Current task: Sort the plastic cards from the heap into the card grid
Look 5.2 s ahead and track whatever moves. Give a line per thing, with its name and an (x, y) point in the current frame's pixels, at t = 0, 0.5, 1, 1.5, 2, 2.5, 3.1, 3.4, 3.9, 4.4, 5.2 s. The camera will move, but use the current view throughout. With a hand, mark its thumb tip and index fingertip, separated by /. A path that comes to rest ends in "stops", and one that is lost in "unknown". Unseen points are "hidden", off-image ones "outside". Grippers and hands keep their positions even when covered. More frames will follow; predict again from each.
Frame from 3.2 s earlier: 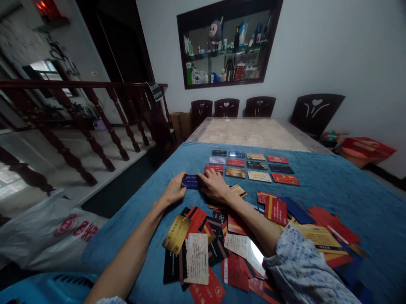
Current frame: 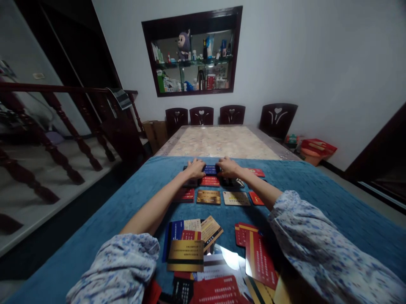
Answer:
left hand: (205, 175)/(206, 169) (205, 174)/(206, 169) (203, 174)/(205, 172) (204, 174)/(206, 169) (202, 171)/(206, 165) (198, 172)/(201, 174) (189, 193)/(193, 196) (180, 207)/(187, 209) (176, 235)/(181, 238) (173, 261)/(181, 250) (173, 264)/(181, 252)
right hand: (218, 175)/(217, 169) (218, 173)/(216, 168) (219, 174)/(217, 170) (219, 174)/(217, 170) (219, 173)/(216, 165) (216, 170)/(216, 172) (209, 187)/(210, 190) (209, 199)/(210, 202) (203, 224)/(200, 224) (197, 262)/(195, 240) (198, 267)/(196, 248)

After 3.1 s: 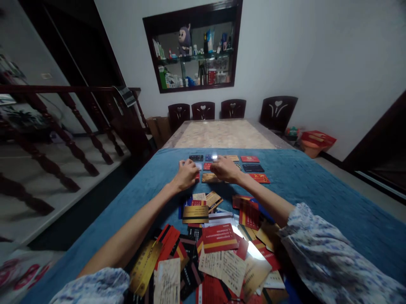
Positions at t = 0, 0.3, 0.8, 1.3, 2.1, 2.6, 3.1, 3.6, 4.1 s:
gold plastic card with black stripe: (195, 215) (195, 215) (195, 215) (194, 214) (194, 214) (193, 212) (193, 203) stops
left hand: (195, 174)/(198, 177) (189, 184)/(194, 186) (187, 203)/(191, 206) (186, 219)/(191, 213) (186, 221)/(191, 214) (186, 216)/(189, 214) (183, 203)/(189, 204) (183, 202)/(189, 201) (182, 204)/(191, 194)
right hand: (212, 169)/(212, 173) (211, 178)/(212, 181) (207, 195)/(205, 195) (204, 219)/(202, 207) (205, 223)/(203, 212) (205, 217)/(203, 214) (204, 201)/(207, 207) (210, 200)/(201, 194) (208, 201)/(202, 195)

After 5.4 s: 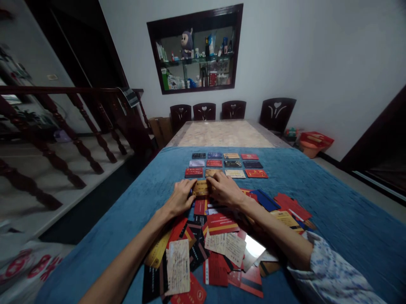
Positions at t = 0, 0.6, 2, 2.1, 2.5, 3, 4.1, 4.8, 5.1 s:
gold plastic card with black stripe: (201, 187) (210, 177) (214, 172) stops
left hand: (193, 196)/(198, 182) (202, 184)/(206, 174) (205, 177)/(207, 176) (205, 177)/(206, 176) (204, 177)/(207, 176) (204, 178)/(207, 174) (198, 190)/(202, 185) (200, 209)/(199, 196) (192, 201)/(196, 193)
right hand: (212, 193)/(207, 181) (220, 184)/(218, 175) (223, 179)/(221, 175) (223, 179)/(221, 175) (224, 178)/(220, 176) (224, 178)/(222, 174) (216, 178)/(215, 181) (205, 196)/(200, 197) (207, 198)/(199, 197)

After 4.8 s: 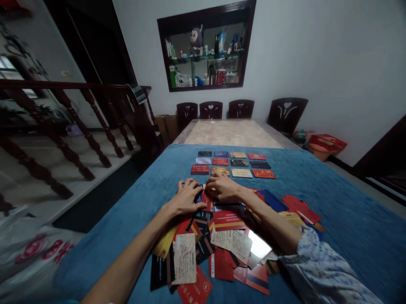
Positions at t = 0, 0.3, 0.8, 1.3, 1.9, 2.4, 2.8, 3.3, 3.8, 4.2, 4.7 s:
red plastic card with gold stripe: (205, 201) (203, 200) (202, 199) (204, 197) (201, 190) (201, 188) (199, 186) stops
left hand: (206, 205)/(204, 192) (198, 197)/(201, 190) (205, 207)/(197, 200) (199, 204)/(196, 206) (192, 194)/(197, 195) (190, 189)/(197, 187) (189, 188)/(196, 184) (191, 192)/(197, 183) (192, 191)/(197, 181) stops
right hand: (211, 193)/(206, 193) (213, 195)/(205, 193) (213, 197)/(205, 193) (213, 197)/(208, 197) (208, 187)/(207, 189) (210, 183)/(205, 180) (211, 184)/(206, 181) (209, 187)/(205, 180) (207, 187)/(205, 180) (206, 187)/(205, 180) (208, 190)/(206, 179)

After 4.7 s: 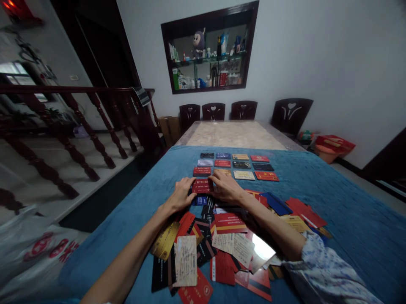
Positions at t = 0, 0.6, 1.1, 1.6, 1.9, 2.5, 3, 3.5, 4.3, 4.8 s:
red plastic card with gold stripe: (201, 186) (202, 174) stops
left hand: (195, 193)/(198, 180) (194, 181)/(199, 172) (195, 175)/(199, 169) (195, 175)/(199, 170) (195, 174)/(200, 171) (195, 175)/(199, 171) (194, 176)/(199, 171) (194, 176)/(199, 170) (188, 180)/(189, 173) (189, 189)/(189, 185)
right hand: (210, 192)/(208, 181) (211, 181)/(211, 174) (210, 175)/(211, 171) (209, 175)/(210, 171) (210, 176)/(210, 172) (211, 176)/(210, 171) (211, 177)/(209, 171) (210, 178)/(209, 170) (211, 173)/(207, 171) (208, 186)/(203, 183)

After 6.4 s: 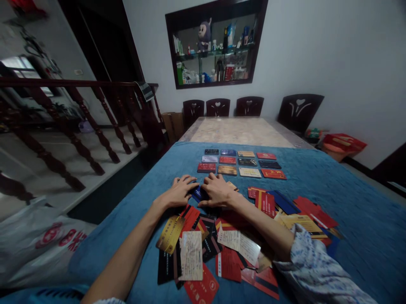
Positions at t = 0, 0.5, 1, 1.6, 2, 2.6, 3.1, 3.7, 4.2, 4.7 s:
blue plastic card with white text: (198, 193) (196, 192) (194, 188) (196, 183) (196, 184) (195, 183) (195, 182) (199, 179) (209, 172) (217, 165)
left hand: (189, 196)/(200, 187) (187, 197)/(194, 191) (185, 190)/(192, 192) (185, 186)/(194, 179) (186, 186)/(191, 183) (187, 190)/(192, 178) (188, 189)/(192, 176) (191, 185)/(196, 173) (201, 178)/(207, 168) (210, 169)/(215, 161)
right hand: (197, 205)/(203, 192) (203, 199)/(204, 193) (202, 187)/(206, 191) (207, 182)/(201, 177) (208, 185)/(203, 179) (207, 188)/(201, 176) (205, 188)/(202, 174) (210, 185)/(205, 174) (220, 179)/(215, 169) (227, 171)/(223, 162)

